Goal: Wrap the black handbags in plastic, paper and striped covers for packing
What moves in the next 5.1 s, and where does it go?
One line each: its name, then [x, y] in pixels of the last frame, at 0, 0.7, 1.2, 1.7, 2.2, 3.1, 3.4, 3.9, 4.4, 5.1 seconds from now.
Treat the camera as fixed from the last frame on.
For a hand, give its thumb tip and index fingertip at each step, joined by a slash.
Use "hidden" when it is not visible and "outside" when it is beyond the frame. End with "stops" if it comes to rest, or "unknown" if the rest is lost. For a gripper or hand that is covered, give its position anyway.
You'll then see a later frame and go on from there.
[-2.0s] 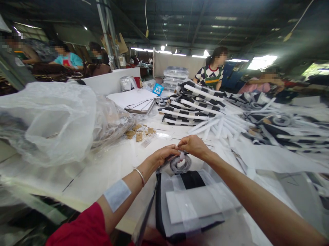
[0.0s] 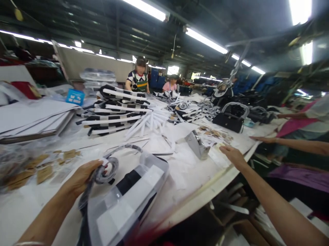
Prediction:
black handbag wrapped in plastic and paper, with coiled strap: [126, 202] [127, 196] [132, 201] [123, 215] [124, 212] [127, 213] [129, 213] [138, 184] [134, 186] [129, 181]
piece of clear tape: hidden hidden [206, 152] [97, 162] [98, 162] [104, 159] hidden hidden hidden hidden
left hand: [102, 162]/[103, 164] [98, 163]/[101, 162] [103, 161]/[98, 164] [101, 164]/[96, 162] [100, 163]/[96, 162] [100, 162]/[98, 165] [101, 161]/[101, 165] [103, 168]/[101, 166] [101, 170]/[99, 169] unknown
right hand: [218, 147]/[218, 149] [208, 143]/[208, 144] [206, 149]/[206, 151] [90, 165]/[99, 170] [97, 165]/[106, 168] [106, 163]/[105, 149] [102, 164]/[100, 163] [124, 155]/[122, 145] [124, 166]/[119, 161] [124, 165]/[119, 163]

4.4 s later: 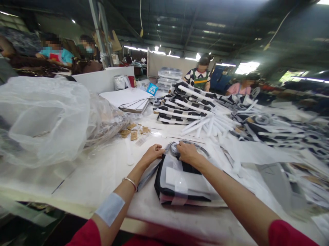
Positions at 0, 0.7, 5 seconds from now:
black handbag wrapped in plastic and paper, with coiled strap: [188, 179] [181, 171] [179, 158]
right hand: [181, 157]/[178, 150] [180, 156]/[176, 151] [183, 149]/[184, 147]

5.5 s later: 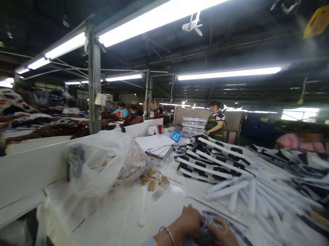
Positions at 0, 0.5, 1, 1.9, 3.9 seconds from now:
black handbag wrapped in plastic and paper, with coiled strap: [205, 240] outside outside outside outside
left hand: outside/[200, 233] [205, 237]/[203, 236] outside/[199, 240] outside [164, 195]/[163, 195]
right hand: [209, 221]/[210, 221] [205, 225]/[205, 222] outside outside outside

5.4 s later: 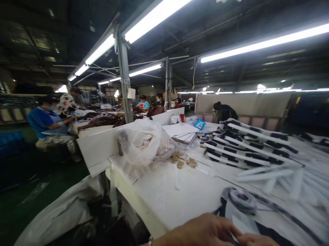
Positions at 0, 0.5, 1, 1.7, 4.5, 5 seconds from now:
black handbag wrapped in plastic and paper, with coiled strap: [262, 229] [262, 229] [262, 229] [262, 229] [266, 243] outside

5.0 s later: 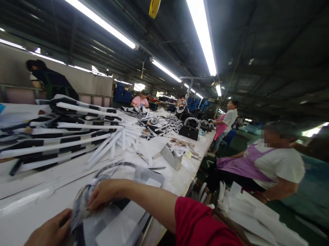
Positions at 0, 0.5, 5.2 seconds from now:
black handbag wrapped in plastic and paper, with coiled strap: [121, 215] [121, 219] [136, 225]
right hand: [88, 214]/[91, 212] [81, 214]/[78, 210] unknown

